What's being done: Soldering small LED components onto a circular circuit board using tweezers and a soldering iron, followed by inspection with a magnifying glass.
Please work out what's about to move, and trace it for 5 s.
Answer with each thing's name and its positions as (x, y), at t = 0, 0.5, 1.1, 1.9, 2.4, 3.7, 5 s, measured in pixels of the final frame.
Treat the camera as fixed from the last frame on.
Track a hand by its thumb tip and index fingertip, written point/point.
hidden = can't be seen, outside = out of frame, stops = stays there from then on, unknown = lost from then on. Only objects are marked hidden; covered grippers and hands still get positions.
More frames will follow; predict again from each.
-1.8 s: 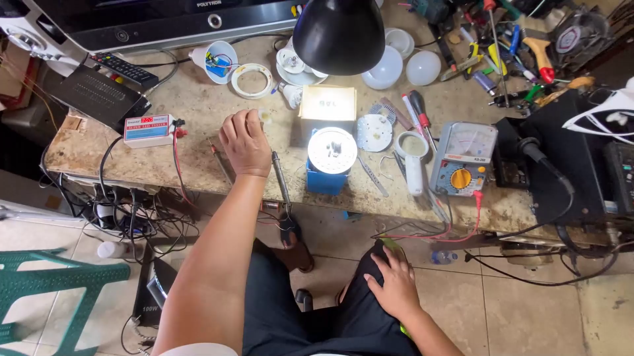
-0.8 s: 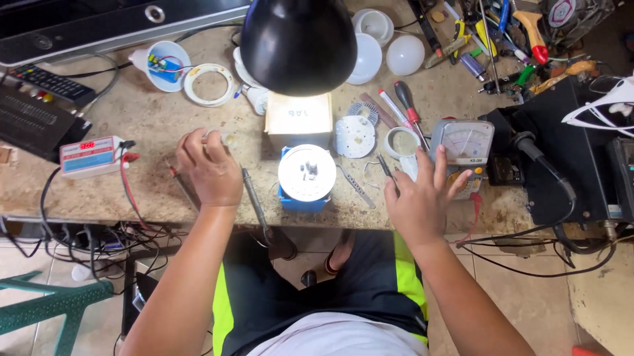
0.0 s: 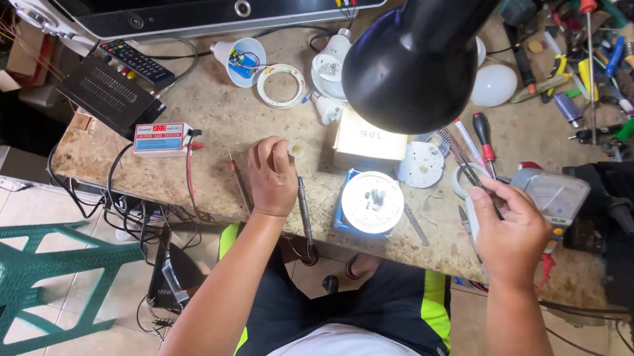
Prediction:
small flux syringe: (295, 151) (292, 154) (321, 162) hidden hidden (326, 131) (328, 143)
black straight tweezers: (477, 185) (497, 198) (472, 220) (458, 193) hidden (402, 188) (402, 178)
left hand: (279, 156)/(286, 142) (284, 155)/(284, 145) (315, 156)/(313, 149) (324, 108)/(331, 106) (323, 113)/(321, 108) (321, 124)/(317, 117) (319, 138)/(317, 130)
right hand: (476, 189)/(486, 179) (498, 218)/(506, 203) (472, 225)/(479, 212) (424, 162)/(431, 159) (392, 169)/(392, 158) (405, 162)/(406, 165) (395, 164)/(397, 162)

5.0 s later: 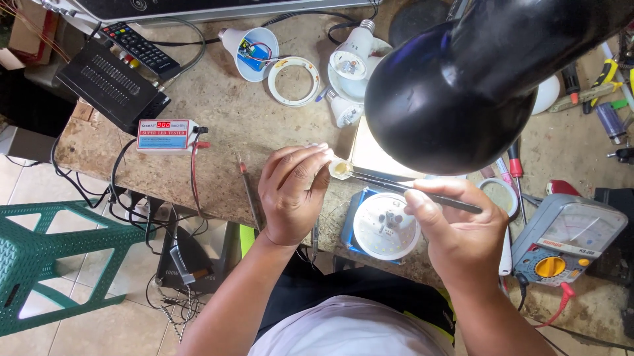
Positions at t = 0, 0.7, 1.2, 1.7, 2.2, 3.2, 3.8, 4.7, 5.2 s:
small flux syringe: (340, 169) (334, 171) (329, 169) (331, 168) (297, 137) (289, 143) stops
black straight tweezers: (416, 192) (408, 179) (415, 177) (413, 186) (496, 224) (583, 289) (587, 286) (532, 247) (508, 249)
silver curved tweezers: (427, 238) (427, 238) (427, 238) (427, 238) (427, 238) hidden (435, 252) (335, 184) (314, 186)
left hand: (331, 161)/(329, 152) (333, 164)/(326, 158) (329, 164)/(319, 157) (334, 167)/(323, 155) (297, 148)/(295, 128) (399, 240)/(424, 232) (400, 252)/(417, 248) (334, 195)/(328, 183) (329, 191)/(317, 180)
right hand: (413, 194)/(415, 191) (411, 174)/(409, 171) (425, 171)/(422, 168) (421, 194)/(424, 180) (502, 232)/(507, 222) (586, 297)/(591, 285) (592, 297)/(601, 289) (537, 259)/(545, 247) (502, 256)/(513, 247)

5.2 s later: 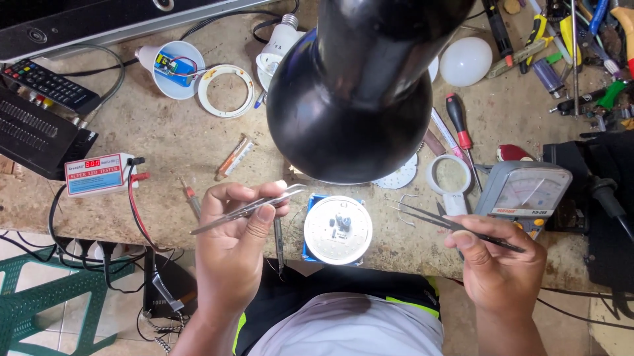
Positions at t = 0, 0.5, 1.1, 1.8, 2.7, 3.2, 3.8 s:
black straight tweezers: (462, 228) (458, 229) (458, 227) (456, 227) (418, 226) (406, 220) (415, 221)
silver curved tweezers: (248, 209) (279, 212) (291, 209) (294, 209) (286, 205) (283, 205) (275, 205)
left hand: (267, 209)/(251, 201) (300, 219)/(290, 208) (313, 215)/(305, 206) (315, 213)/(307, 206) (303, 205)/(295, 203) (299, 206)/(289, 203) (289, 207)/(280, 203)
right hand: (457, 236)/(466, 225) (454, 236)/(464, 225) (455, 234)/(462, 223) (453, 233)/(459, 224) (414, 236)/(419, 224) (411, 228)/(412, 215) (412, 227)/(414, 215)

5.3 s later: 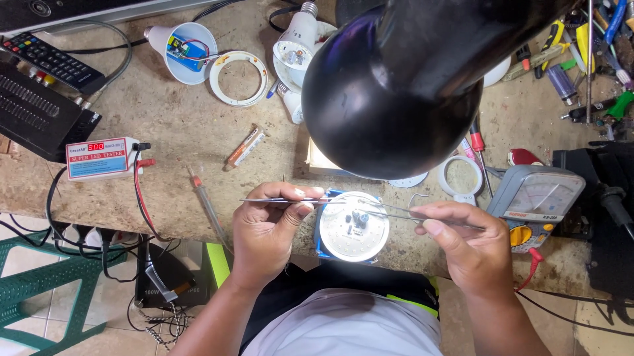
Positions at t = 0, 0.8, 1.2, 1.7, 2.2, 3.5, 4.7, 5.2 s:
left hand: (309, 203)/(300, 200) (308, 204)/(299, 199) (304, 205)/(295, 200) (303, 206)/(294, 202) (299, 207)/(291, 203) (298, 209)/(288, 202) (315, 199)/(305, 193) (316, 206)/(304, 201)
right hand: (429, 224)/(425, 217) (442, 211)/(432, 200) (439, 211)/(429, 202) (443, 211)/(434, 204) (441, 211)/(428, 202) (417, 226)/(418, 225) (350, 260)/(375, 194) (352, 256)/(361, 190)

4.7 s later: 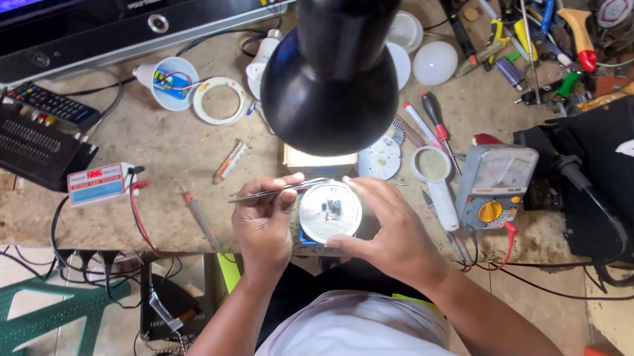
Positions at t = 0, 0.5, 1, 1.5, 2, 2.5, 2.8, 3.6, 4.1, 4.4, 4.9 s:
silver curved tweezers: (279, 190) (283, 197) (283, 200) (283, 201) (277, 200) (282, 205) (285, 212) (279, 219) (274, 218) stops
soldering iron: (582, 184) (582, 184) (582, 184) (582, 184) (582, 184) (582, 184) (582, 184) (594, 190) (504, 244) (445, 225) (432, 229)
left hand: (291, 192)/(282, 188) (293, 199)/(283, 195) (296, 201)/(284, 198) (295, 200)/(283, 197) (288, 202)/(276, 199) (294, 205)/(285, 205) (302, 208)/(295, 210) (296, 215)/(288, 213) (292, 214)/(281, 214) stops
right hand: (330, 245)/(345, 183) (331, 240)/(332, 180) (328, 237)/(329, 180) (330, 236)/(329, 183) (321, 242)/(332, 180) (374, 225)/(387, 191) (397, 218)/(403, 199) (617, 201)/(611, 194) (513, 264)/(529, 245) (459, 235)/(465, 221) (439, 238)/(445, 225)

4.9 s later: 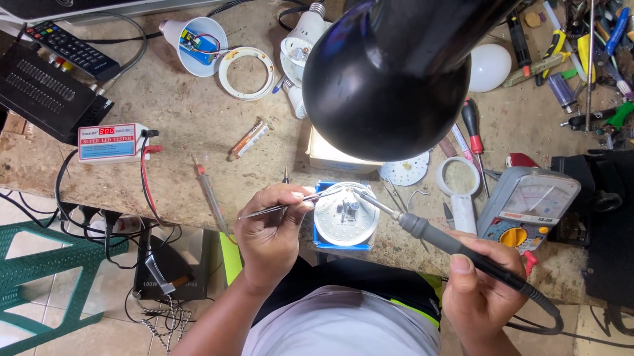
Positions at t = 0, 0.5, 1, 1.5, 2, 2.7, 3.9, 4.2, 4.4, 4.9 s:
silver curved tweezers: (287, 204) (289, 202) (288, 203) (290, 204) (294, 202) (301, 206) stops
left hand: (309, 204)/(296, 202) (307, 203)/(296, 200) (308, 203)/(297, 200) (310, 203)/(300, 201) (314, 201)/(304, 199) (316, 201)/(311, 205) (314, 202)/(306, 200) (313, 200)/(305, 201) (314, 201)/(307, 200) (317, 201)/(310, 203)
right hand: (459, 259)/(468, 246) (454, 261)/(465, 248) (458, 260)/(473, 247) (455, 259)/(466, 246) (464, 264)/(477, 250) (472, 268)/(485, 254) (456, 260)/(468, 246) stops

